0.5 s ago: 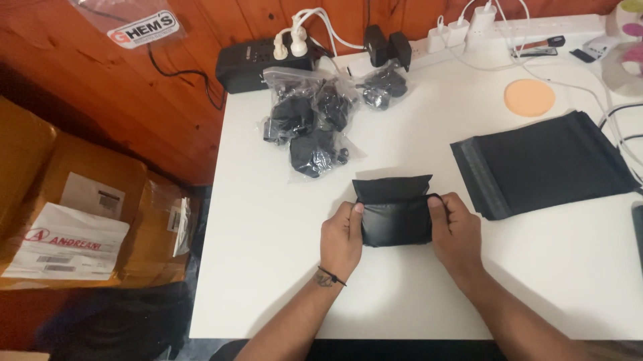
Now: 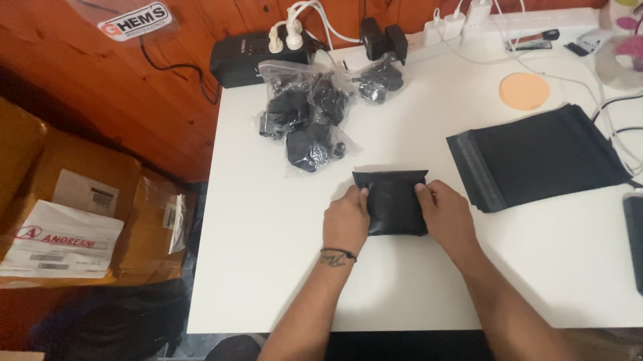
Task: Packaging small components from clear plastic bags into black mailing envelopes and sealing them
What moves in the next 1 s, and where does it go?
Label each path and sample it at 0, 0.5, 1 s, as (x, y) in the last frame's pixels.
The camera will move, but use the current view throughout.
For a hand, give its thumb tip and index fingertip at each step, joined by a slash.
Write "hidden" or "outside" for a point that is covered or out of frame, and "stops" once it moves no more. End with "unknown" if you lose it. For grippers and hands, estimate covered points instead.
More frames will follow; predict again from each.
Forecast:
folded black mailing envelope: (392, 204) (393, 199) (407, 203)
left hand: (363, 188)/(361, 205) (366, 188)/(361, 202) (374, 198)/(352, 198)
right hand: (421, 185)/(423, 201) (417, 186)/(428, 206) (376, 216)/(385, 185)

